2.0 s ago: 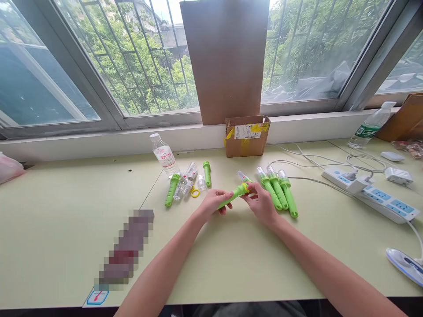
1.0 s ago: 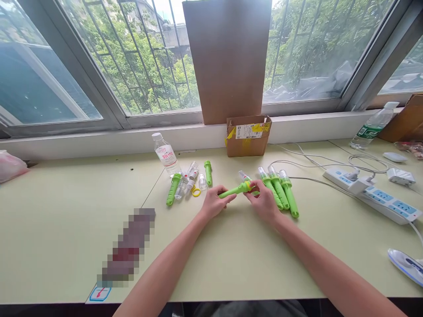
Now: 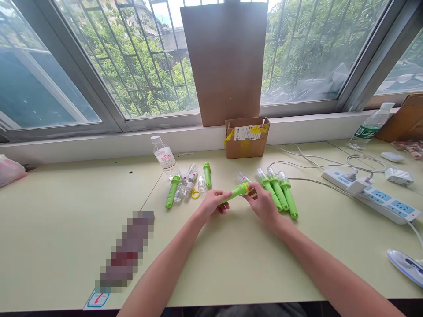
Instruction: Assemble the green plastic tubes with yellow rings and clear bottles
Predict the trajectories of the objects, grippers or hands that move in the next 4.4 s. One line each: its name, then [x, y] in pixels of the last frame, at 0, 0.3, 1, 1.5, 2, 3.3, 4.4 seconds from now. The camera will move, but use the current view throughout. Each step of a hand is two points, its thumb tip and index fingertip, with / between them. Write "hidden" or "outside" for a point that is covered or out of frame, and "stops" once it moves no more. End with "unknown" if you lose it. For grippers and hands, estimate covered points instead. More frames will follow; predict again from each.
left hand: [232, 193]/[227, 202] [233, 191]/[227, 196] [234, 197]/[225, 194] [235, 195]/[224, 197] [235, 198]/[227, 196] [233, 193]/[229, 195] [238, 199]/[232, 194]

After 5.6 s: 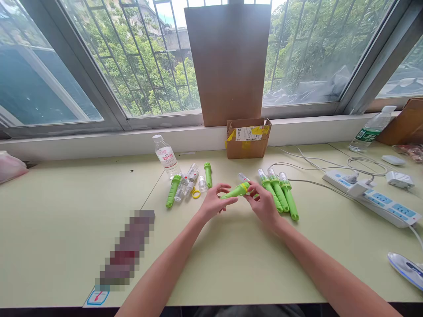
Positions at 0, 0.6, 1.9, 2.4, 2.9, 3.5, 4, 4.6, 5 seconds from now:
left hand: [236, 198]/[231, 191] [235, 195]/[230, 195] [237, 199]/[230, 193] [236, 196]/[232, 197] [237, 196]/[231, 198] [235, 194]/[231, 201] [238, 198]/[228, 198] [236, 195]/[231, 203] [239, 199]/[231, 198]

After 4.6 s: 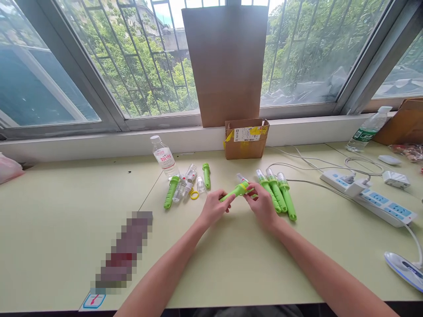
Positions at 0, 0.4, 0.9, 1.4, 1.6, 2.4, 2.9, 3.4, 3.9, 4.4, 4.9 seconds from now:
green plastic tube with yellow ring: [235, 192] [236, 193] [235, 189] [235, 191] [236, 192] [234, 192] [234, 192] [234, 195] [233, 195] [231, 200] [244, 207]
left hand: [235, 195]/[230, 203] [237, 200]/[230, 199] [234, 194]/[232, 200] [237, 197]/[233, 204] [237, 196]/[234, 203] [235, 195]/[231, 200] [233, 193]/[232, 203] [235, 193]/[234, 201] [236, 195]/[237, 205] [239, 196]/[235, 199] [238, 206]/[237, 206]
right hand: [243, 193]/[246, 191] [243, 193]/[245, 194] [242, 195]/[245, 194] [246, 192]/[245, 191] [246, 192]/[246, 192] [243, 193]/[244, 195] [244, 193]/[242, 190] [245, 193]/[243, 191] [244, 193]/[242, 193] [242, 195]/[241, 184] [240, 193]/[237, 194]

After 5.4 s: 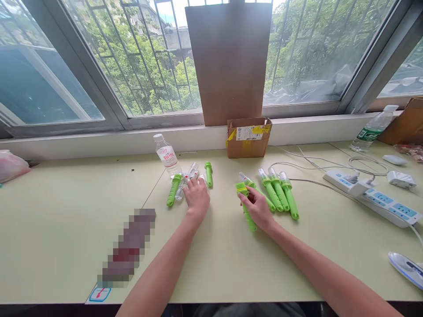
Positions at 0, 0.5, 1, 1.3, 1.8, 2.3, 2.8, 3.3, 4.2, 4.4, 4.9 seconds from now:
green plastic tube with yellow ring: [247, 208] [245, 209] [243, 196] [240, 198] [240, 199] [239, 198] [242, 199] [243, 199] [247, 200] stops
small clear bottle with white end: [190, 184] [190, 181] [211, 177] [221, 189] [222, 187] [224, 189] [227, 190] [229, 191] [235, 191] stops
left hand: [199, 189]/[200, 182] [194, 191]/[193, 183] [205, 184]/[210, 175] [218, 185]/[219, 180] [225, 183]/[218, 177] [229, 188]/[222, 180] [232, 191]/[225, 181] [232, 188]/[230, 185] [228, 188]/[230, 183] [219, 184]/[219, 181] [208, 190]/[202, 181]

